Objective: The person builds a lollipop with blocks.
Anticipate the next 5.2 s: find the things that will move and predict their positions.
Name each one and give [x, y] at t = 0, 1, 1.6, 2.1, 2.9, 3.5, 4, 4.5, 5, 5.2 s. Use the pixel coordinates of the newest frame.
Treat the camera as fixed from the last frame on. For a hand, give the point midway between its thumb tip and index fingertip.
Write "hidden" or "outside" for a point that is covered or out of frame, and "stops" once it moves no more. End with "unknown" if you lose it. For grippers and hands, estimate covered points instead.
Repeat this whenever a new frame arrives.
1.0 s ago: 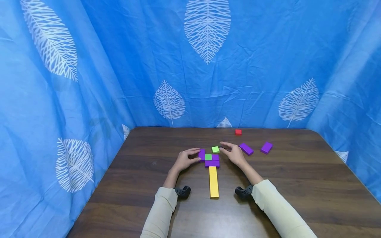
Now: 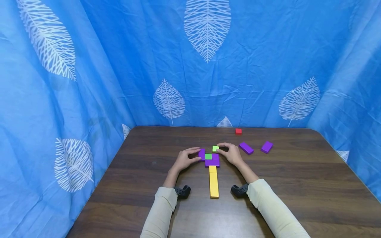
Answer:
light green square block: [215, 149] [209, 151] stops
right hand: [218, 148] [211, 150] [211, 150] [211, 150] [212, 149] [224, 140] [235, 126] [240, 129] [241, 131] [239, 133]

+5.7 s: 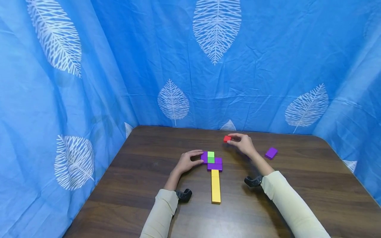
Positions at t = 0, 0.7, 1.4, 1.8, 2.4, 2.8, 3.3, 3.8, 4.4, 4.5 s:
red square block: [227, 139] [219, 153] stops
right hand: [230, 139] [221, 152] [221, 154] [220, 154] [220, 154] [220, 154] [221, 153] [229, 155] [251, 149] [252, 150]

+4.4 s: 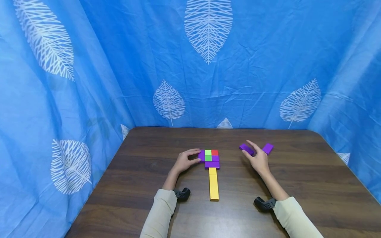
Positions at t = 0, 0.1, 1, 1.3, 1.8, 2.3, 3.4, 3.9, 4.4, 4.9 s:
purple rectangular block: [247, 150] [247, 150] [247, 150] [244, 151] [236, 151] [222, 144] [210, 148] stops
right hand: [247, 146] [248, 147] [249, 150] [247, 152] [238, 151] [224, 144] [213, 147] [213, 147] [214, 146] [234, 144]

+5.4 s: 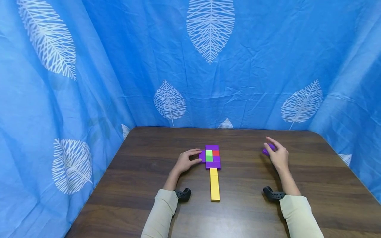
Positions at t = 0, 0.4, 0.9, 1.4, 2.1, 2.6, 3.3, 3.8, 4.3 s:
purple rectangular block: [268, 149] [268, 149] [269, 149] [264, 149] [229, 154] [226, 157] stops
right hand: [268, 140] [275, 145] [272, 149] [267, 149] [230, 154] [228, 158] stops

